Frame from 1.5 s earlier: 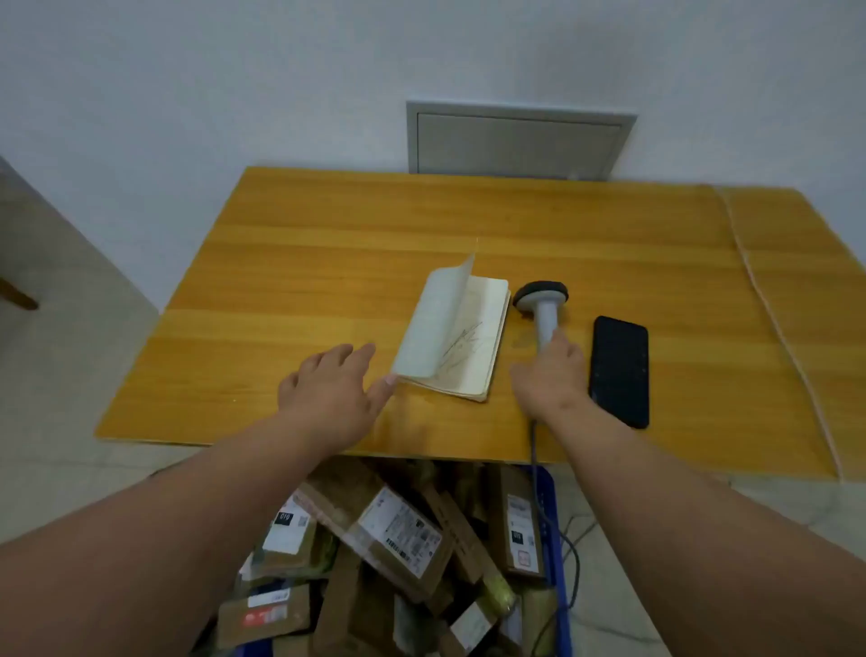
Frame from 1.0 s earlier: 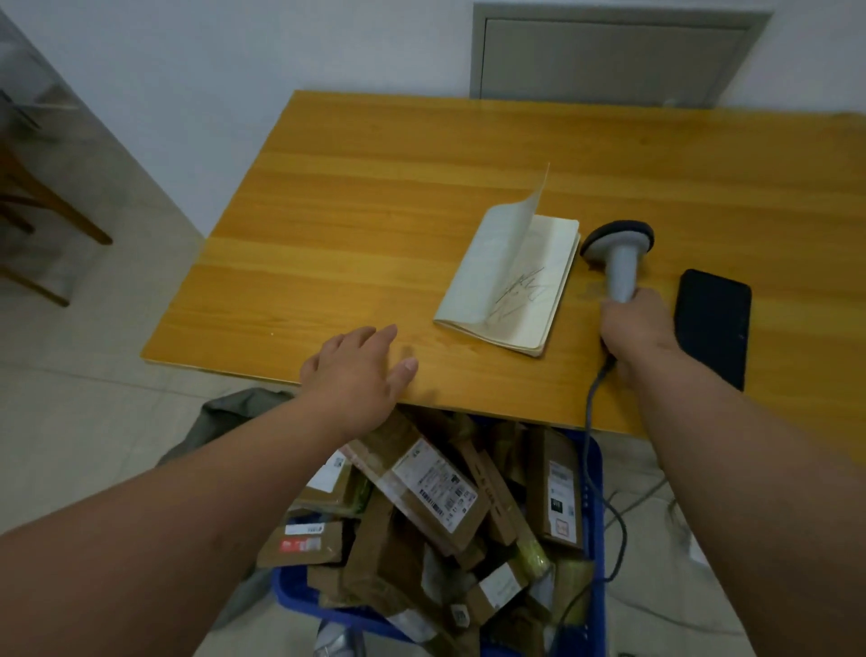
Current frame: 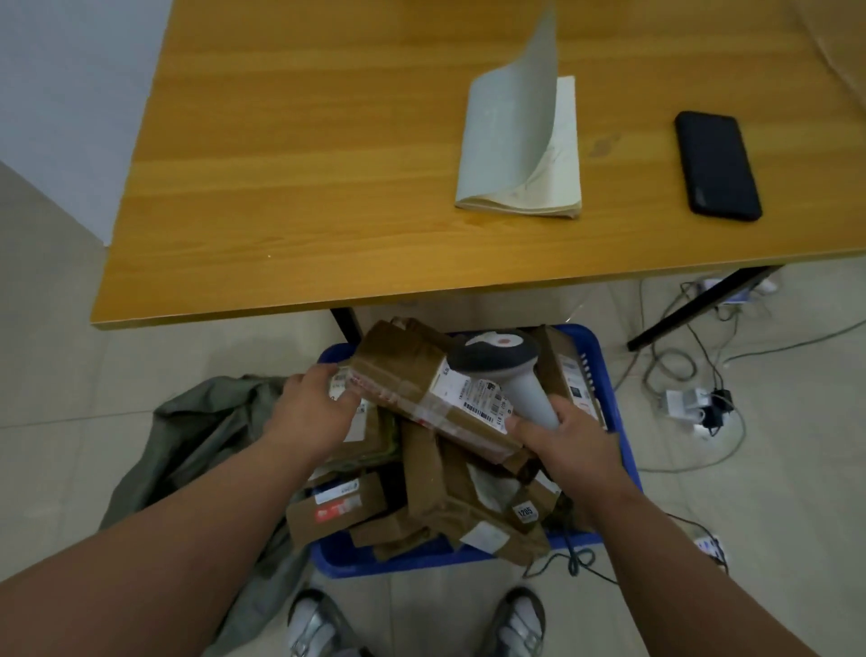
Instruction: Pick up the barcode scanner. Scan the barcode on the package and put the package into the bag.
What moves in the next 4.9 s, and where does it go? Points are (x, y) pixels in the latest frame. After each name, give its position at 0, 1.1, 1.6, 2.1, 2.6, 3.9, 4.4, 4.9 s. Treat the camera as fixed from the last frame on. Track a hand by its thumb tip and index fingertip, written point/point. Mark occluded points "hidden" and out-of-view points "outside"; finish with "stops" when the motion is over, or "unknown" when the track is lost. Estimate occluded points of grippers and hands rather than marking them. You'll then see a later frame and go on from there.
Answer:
gray barcode scanner: (514, 379) (535, 429) (529, 592) (431, 620) (378, 587) (351, 612) (361, 594) (342, 589)
long cardboard box with red-printed tape: (433, 393) (414, 427) (369, 636) (331, 616) (289, 538) (281, 552) (284, 552) (215, 586)
left hand: (355, 380)/(335, 363) (320, 410)/(314, 406) outside/(291, 620) outside/(312, 614) (307, 622)/(280, 545) (309, 602)/(269, 540) (310, 591)/(270, 538) (259, 600)/(221, 550)
right hand: (505, 418)/(519, 410) (510, 451)/(523, 436) (483, 609)/(500, 580) (399, 624)/(407, 620) (358, 649)/(362, 581) (364, 620)/(327, 605) (368, 608)/(337, 581) (350, 601)/(320, 575)

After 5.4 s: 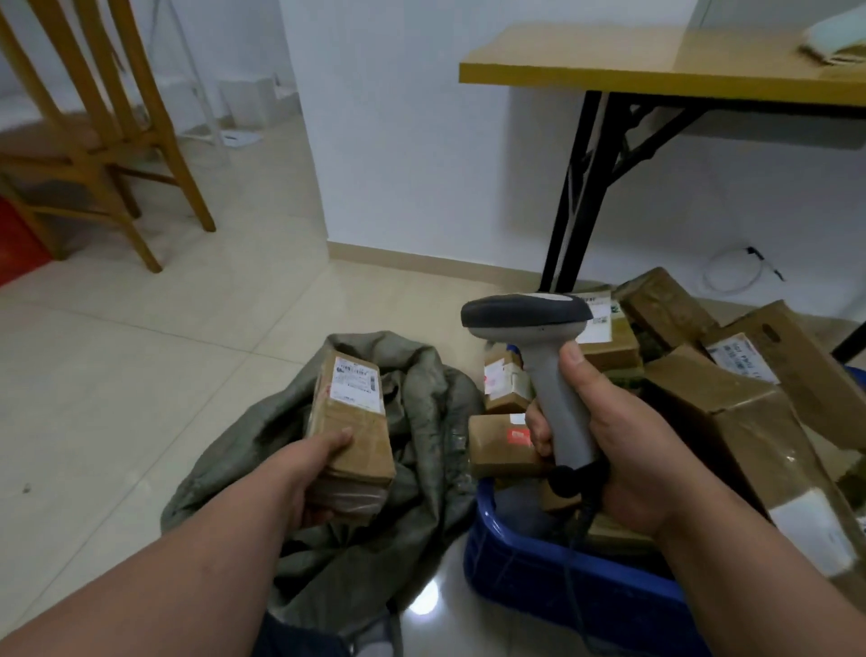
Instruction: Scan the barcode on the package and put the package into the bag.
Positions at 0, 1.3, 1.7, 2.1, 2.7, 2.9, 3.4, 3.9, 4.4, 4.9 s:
gray barcode scanner: (544, 359) (644, 305) (664, 302) (711, 340) (732, 344) (700, 352) (667, 352) (660, 347) (659, 349) (634, 347)
long cardboard box with red-printed tape: (352, 431) hidden hidden (388, 508) stops
cardboard box with green tape and 010 label: (605, 339) (605, 323) (618, 270) (584, 296) (547, 313) (541, 319) (519, 323) (507, 323) (506, 323) (488, 325)
left hand: (354, 434)/(347, 458) (564, 345)/(549, 366) (554, 333)/(543, 312) (521, 389)/(488, 327) (521, 409)/(496, 342) (512, 412)/(490, 344) (494, 415)/(476, 343) (488, 413)/(471, 344) (488, 409)/(468, 340) (472, 411)/(451, 343)
right hand: (563, 347)/(512, 384) (609, 335)/(637, 297) (624, 327)/(642, 287) (655, 386)/(655, 342) (694, 386)/(675, 390) (693, 353)/(628, 354) (650, 347)/(606, 356) (647, 335)/(600, 347) (645, 352)/(601, 357) (618, 342)/(579, 355)

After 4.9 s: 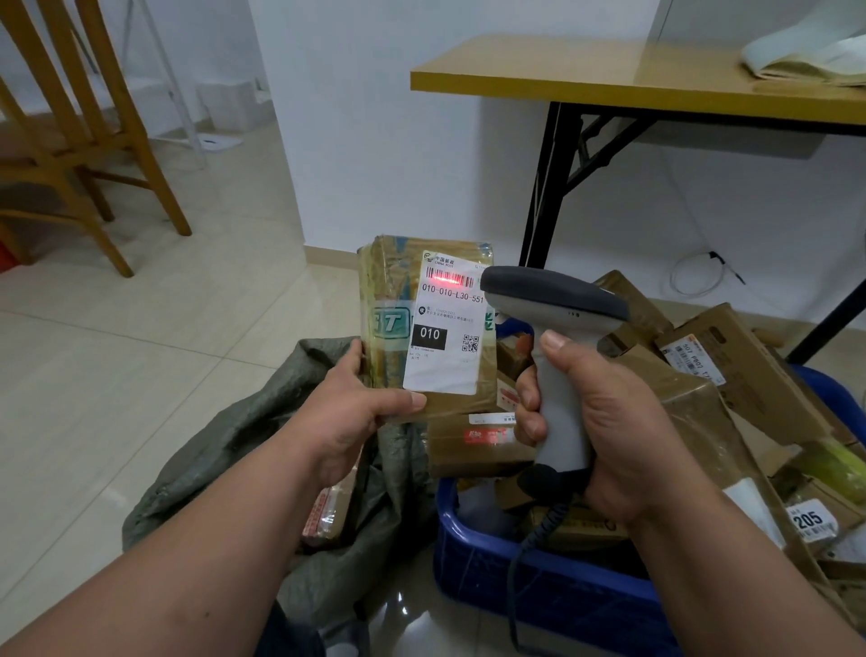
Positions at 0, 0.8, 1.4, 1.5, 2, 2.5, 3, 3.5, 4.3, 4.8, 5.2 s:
gray barcode scanner: (560, 345) (415, 379) (493, 376) (540, 374) outside outside (860, 410) (863, 391) (835, 355) (776, 346) (734, 359)
cardboard box with green tape and 010 label: (429, 325) (252, 422) (308, 477) stops
wide flat cardboard box with 3-1-2 sticker: (713, 458) (713, 458) (713, 458) (713, 458) (713, 458) (742, 487) (713, 448) (655, 378) (638, 365) (594, 339) (460, 268)
left hand: (422, 411)/(404, 345) (264, 434)/(260, 441) (348, 390)/(335, 374) (389, 380)/(376, 366) (669, 373)/(609, 363) (703, 388)/(650, 375) (563, 346)/(563, 348) (490, 344)/(487, 329) (534, 464)/(498, 391) (515, 433)/(485, 367) (434, 369)/(418, 331)
right hand: (541, 340)/(514, 353) (390, 395)/(397, 377) (466, 387)/(471, 365) (507, 382)/(516, 361) (800, 400)/(845, 373) (827, 423)/(855, 397) (801, 421)/(824, 400) (809, 368)/(850, 369) (779, 342)/(808, 325) (722, 338)/(744, 321) (707, 351)/(670, 333)

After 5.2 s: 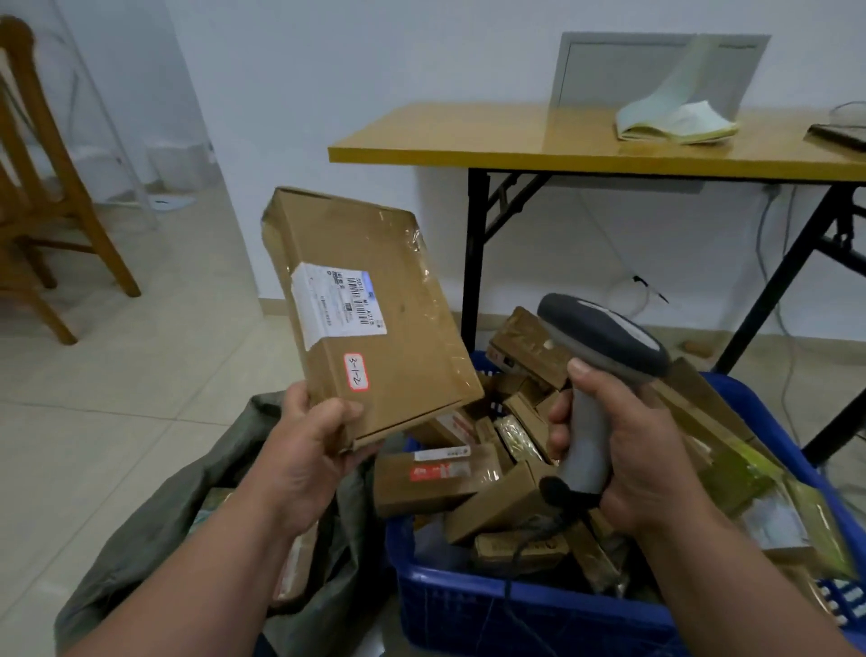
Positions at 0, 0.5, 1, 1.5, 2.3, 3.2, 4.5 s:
gray barcode scanner: (597, 377) (554, 398) (557, 410) (561, 415) (524, 413) (341, 456) (530, 394)
wide flat cardboard box with 3-1-2 sticker: (368, 318) (440, 349) (446, 384) (448, 398) (366, 378) (249, 467) (295, 473)
small narrow cardboard box with red sticker: (436, 477) (436, 477) (436, 477) (436, 477) (436, 477) hidden (433, 440)
left hand: (357, 411)/(344, 376) (367, 426)/(388, 381) (360, 411)/(386, 383) (358, 414)/(385, 392) (285, 403)/(304, 404) (211, 503)/(219, 512) (406, 474)/(392, 444)
right hand: (567, 373)/(554, 359) (514, 418)/(517, 396) (530, 439)/(554, 447) (537, 445)/(549, 445) (493, 441)/(512, 447) (327, 488)/(324, 465) (496, 400)/(508, 406)

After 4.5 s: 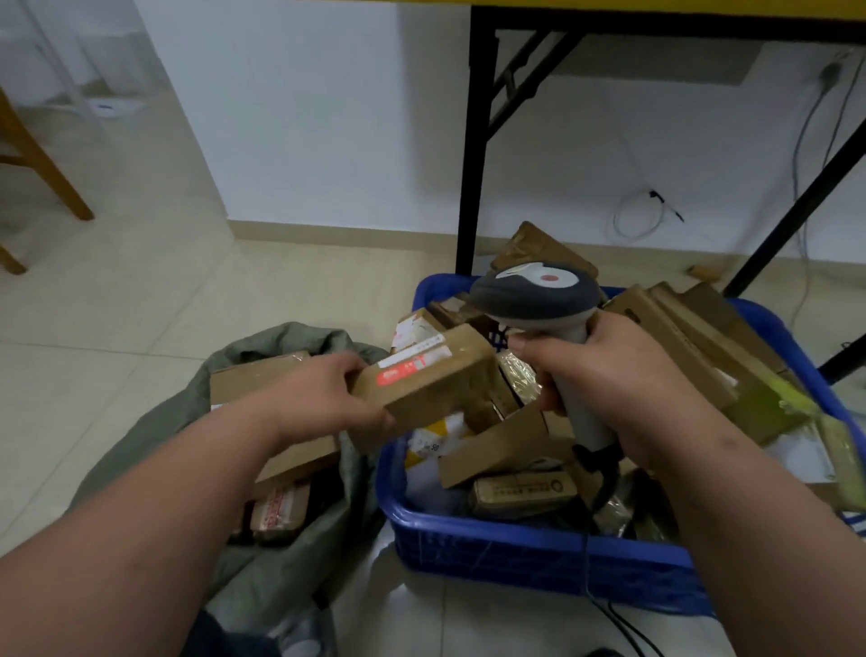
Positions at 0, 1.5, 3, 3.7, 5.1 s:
gray barcode scanner: (552, 325) (527, 327) (503, 362) (498, 356) (302, 370)
small narrow cardboard box with red sticker: (426, 379) (422, 315) (364, 312) (357, 317) (172, 471)
left hand: (395, 419)/(377, 384) (382, 321)/(434, 342) (333, 298)/(348, 306) (328, 304)/(343, 310) (150, 458)/(152, 471)
right hand: (508, 334)/(522, 341) (482, 353)/(482, 301) (483, 409)/(489, 393) (477, 403)/(498, 403) (285, 394)/(299, 393)

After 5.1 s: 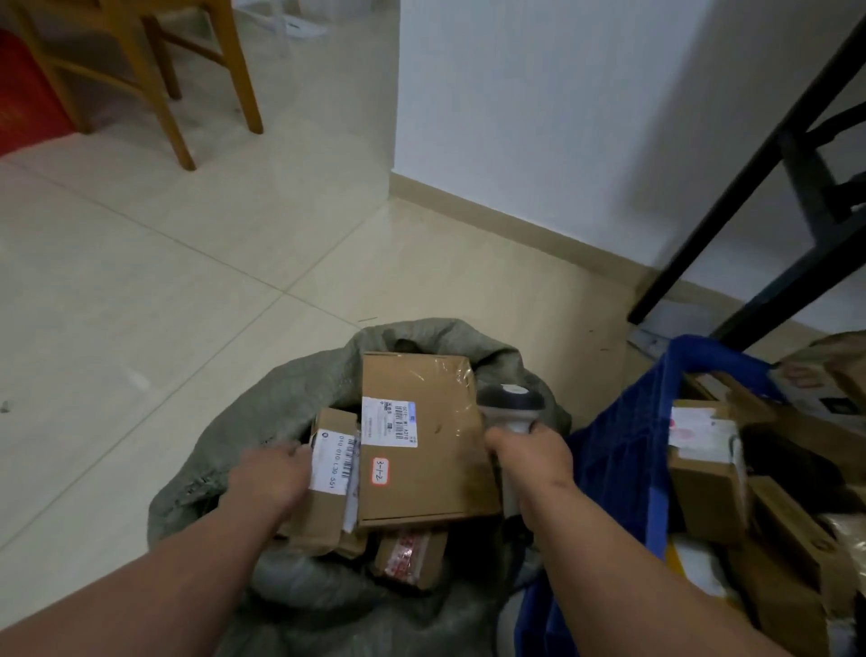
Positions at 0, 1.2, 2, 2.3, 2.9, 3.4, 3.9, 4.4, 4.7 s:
gray barcode scanner: (510, 413) (735, 276) (710, 342) (703, 342) outside outside outside outside outside
small narrow cardboard box with red sticker: (325, 477) (414, 443) stops
small cardboard box with white and pink label: (705, 467) (705, 467) (705, 467) (705, 467) (705, 467) (705, 467) (714, 466) outside outside
gray-green woven sack: (359, 488) (441, 479) (446, 482) (445, 484) (438, 490) stops
left hand: (302, 446)/(294, 456) (272, 272)/(270, 203) (260, 423)/(252, 373) (361, 417)/(325, 350) (666, 494)/(616, 412) (794, 558)/(730, 454) (745, 453)/(650, 408) outside outside
right hand: (486, 439)/(496, 439) (678, 299)/(702, 304) (677, 370)/(685, 363) (665, 367)/(689, 363) outside outside outside outside outside

